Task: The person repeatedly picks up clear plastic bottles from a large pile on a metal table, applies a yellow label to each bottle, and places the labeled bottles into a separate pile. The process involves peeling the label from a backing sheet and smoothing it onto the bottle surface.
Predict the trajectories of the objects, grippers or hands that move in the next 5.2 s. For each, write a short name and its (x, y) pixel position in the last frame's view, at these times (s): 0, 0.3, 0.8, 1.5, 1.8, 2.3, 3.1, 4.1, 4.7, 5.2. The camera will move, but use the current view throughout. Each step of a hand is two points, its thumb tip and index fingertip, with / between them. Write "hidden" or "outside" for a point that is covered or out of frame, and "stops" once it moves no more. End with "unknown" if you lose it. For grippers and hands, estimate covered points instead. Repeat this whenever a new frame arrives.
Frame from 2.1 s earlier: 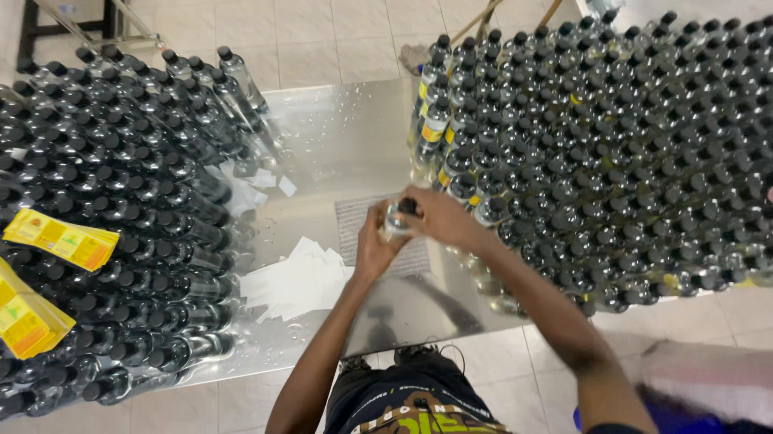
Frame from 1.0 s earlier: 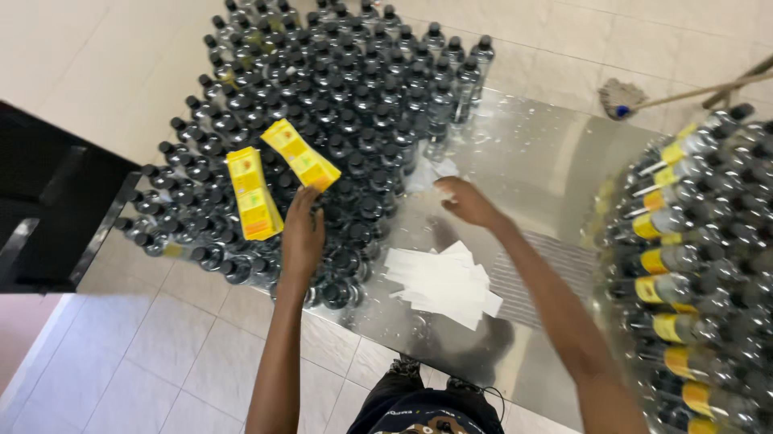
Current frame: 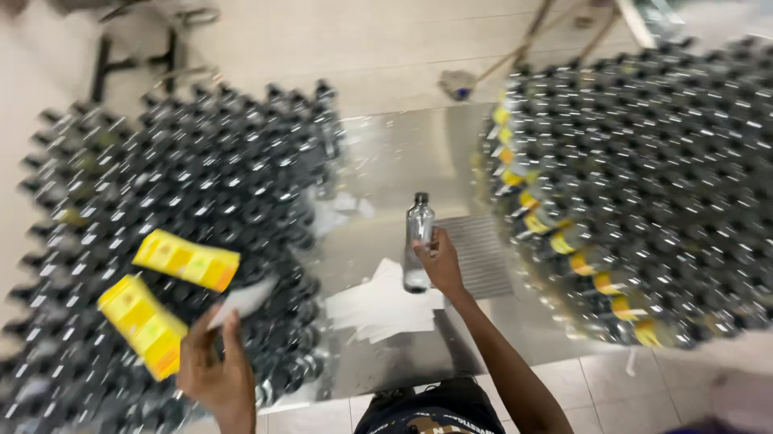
clear bottle with black cap: (418, 245) (453, 259) (462, 263) stops
yellow label: (243, 301) (397, 308) (445, 272) (481, 268) (473, 303) (445, 256) (455, 296) (476, 307) (461, 309) (443, 306)
white backing sheet: (243, 301) (400, 309) (453, 272) (493, 269) (485, 304) (452, 258) (464, 300) (487, 310) (470, 313) (451, 309)
left hand: (231, 316)/(215, 312) (364, 299)/(357, 291) (418, 271)/(414, 265) (468, 269)/(466, 264) (454, 270)/(451, 261) (428, 290)/(414, 282) (447, 292)/(444, 286) (464, 288)/(457, 276) (462, 313)/(441, 277) (442, 311)/(433, 310)
right hand: (410, 244)/(421, 234) (446, 256)/(463, 248) (479, 249)/(482, 236) (482, 278)/(482, 249) (471, 277)/(467, 245) (482, 254)/(492, 239) (456, 298)/(451, 279) (482, 287)/(475, 274) (473, 306)/(464, 301) (465, 292)/(458, 287)

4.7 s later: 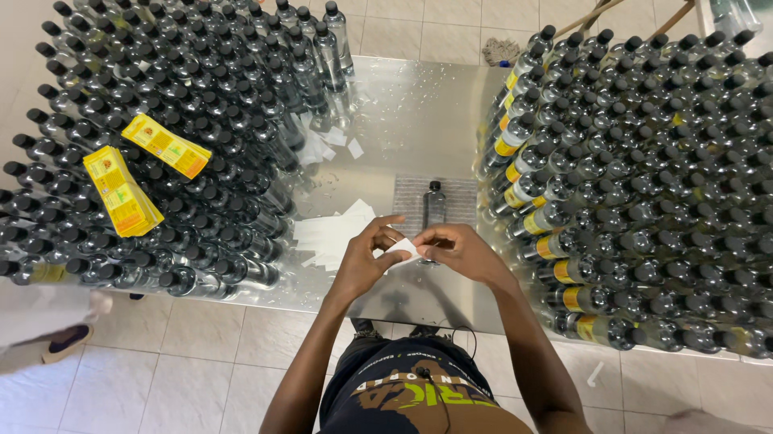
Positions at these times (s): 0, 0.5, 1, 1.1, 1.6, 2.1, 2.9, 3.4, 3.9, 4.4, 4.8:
yellow label: (405, 250) (391, 244) (415, 261) (413, 262) (419, 227) (431, 215) (432, 236) (433, 225) stops
white backing sheet: (405, 250) (390, 243) (410, 252) (409, 252) (329, 233) (327, 233) hidden hidden hidden hidden hidden
left hand: (408, 256)/(400, 219) (389, 249)/(381, 245) (409, 245)/(412, 235) (402, 240)/(409, 235) (298, 232)/(296, 228) (415, 239)/(402, 218) (424, 227)/(420, 230) (425, 220)/(417, 227) stops
right hand: (417, 251)/(414, 246) (419, 239)/(416, 234) (417, 245)/(414, 238) (415, 247)/(412, 240) (453, 228)/(449, 225) (446, 211)/(444, 207) (440, 239)/(440, 241) (440, 220)/(445, 225) stops

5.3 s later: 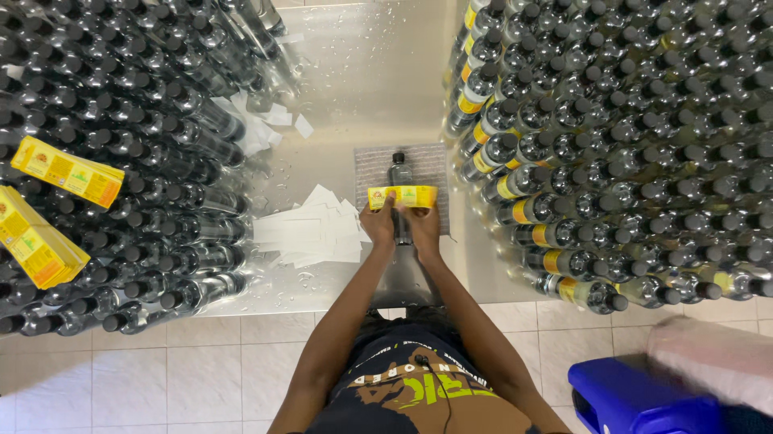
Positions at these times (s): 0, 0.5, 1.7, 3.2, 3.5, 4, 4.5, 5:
clear bottle with black cap: (401, 198) (349, 217) outside (329, 236) (373, 240) (433, 226) (437, 229) (439, 215)
yellow label: (401, 197) (356, 212) outside (358, 249) (384, 241) (440, 231) (425, 236) (442, 221)
left hand: (395, 192)/(389, 199) (352, 213)/(338, 208) outside (345, 195)/(340, 180) (357, 186)/(350, 167) (408, 171)/(404, 161) (444, 202)/(428, 186) (414, 174)/(434, 179)
right hand: (395, 202)/(417, 197) (351, 237)/(390, 203) outside/(457, 357) (333, 257)/(374, 197) (384, 269)/(416, 219) (448, 260)/(455, 218) (470, 249)/(437, 269) (438, 252)/(452, 228)

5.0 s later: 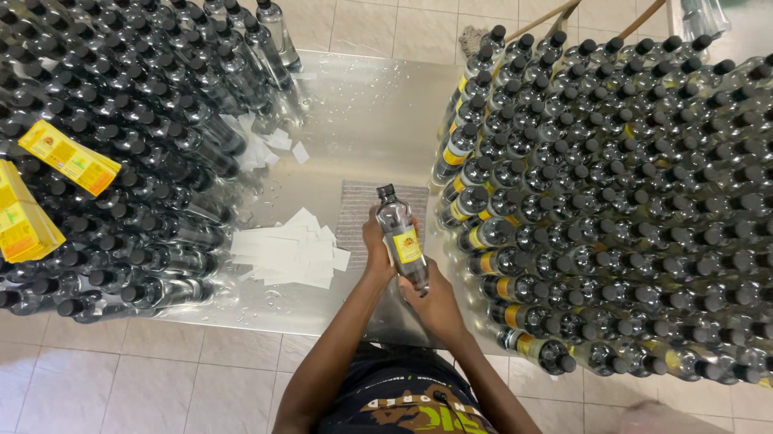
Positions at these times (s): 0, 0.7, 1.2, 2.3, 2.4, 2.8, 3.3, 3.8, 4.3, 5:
clear bottle with black cap: (403, 241) (408, 250) (440, 247) hidden hidden hidden (458, 228) stops
clear bottle with black cap: (267, 54) (267, 54) (267, 54) (270, 42) (273, 47) (342, 136) (387, 232) (368, 220) stops
yellow label: (407, 248) (408, 258) (433, 248) hidden hidden hidden (450, 230) stops
yellow label: (70, 157) (70, 157) (70, 157) (70, 157) (70, 157) (79, 157) (128, 173) (324, 219) (365, 236) (371, 227)
left hand: (388, 202)/(407, 209) (417, 249)/(400, 220) (438, 273)/(431, 225) (106, 251)/(114, 239) (85, 229)/(86, 212) (125, 197)/(124, 186) (118, 191)/(101, 185) (325, 229)/(319, 214) (356, 234)/(355, 222) (341, 241)/(339, 231)
right hand: (399, 277)/(418, 258) (409, 279)/(419, 257) (451, 249)/(464, 236) (275, 62)/(282, 45) (278, 63)/(292, 44) (330, 141)/(360, 143) (374, 220)/(402, 227) (319, 234)/(330, 206) (357, 248)/(369, 220) (390, 235)/(410, 217)

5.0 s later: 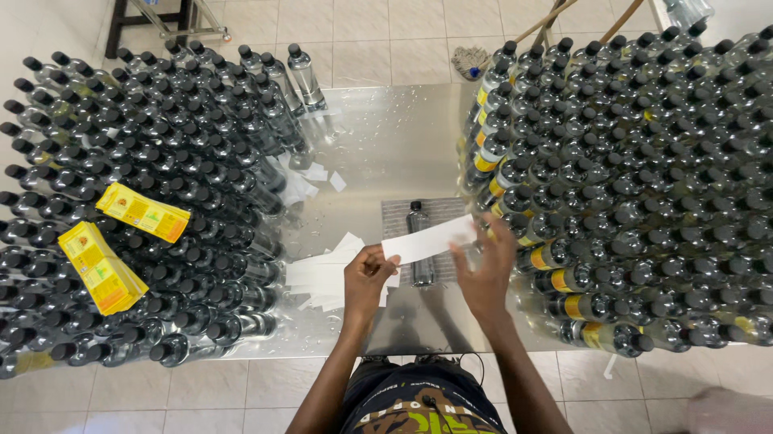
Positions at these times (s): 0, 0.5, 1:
yellow label: (429, 240) (418, 259) (424, 264)
left hand: (398, 258)/(393, 250) (410, 260)/(403, 249) (411, 259)/(409, 251)
right hand: (450, 245)/(467, 225) (409, 269)/(412, 245) (415, 270)/(420, 244)

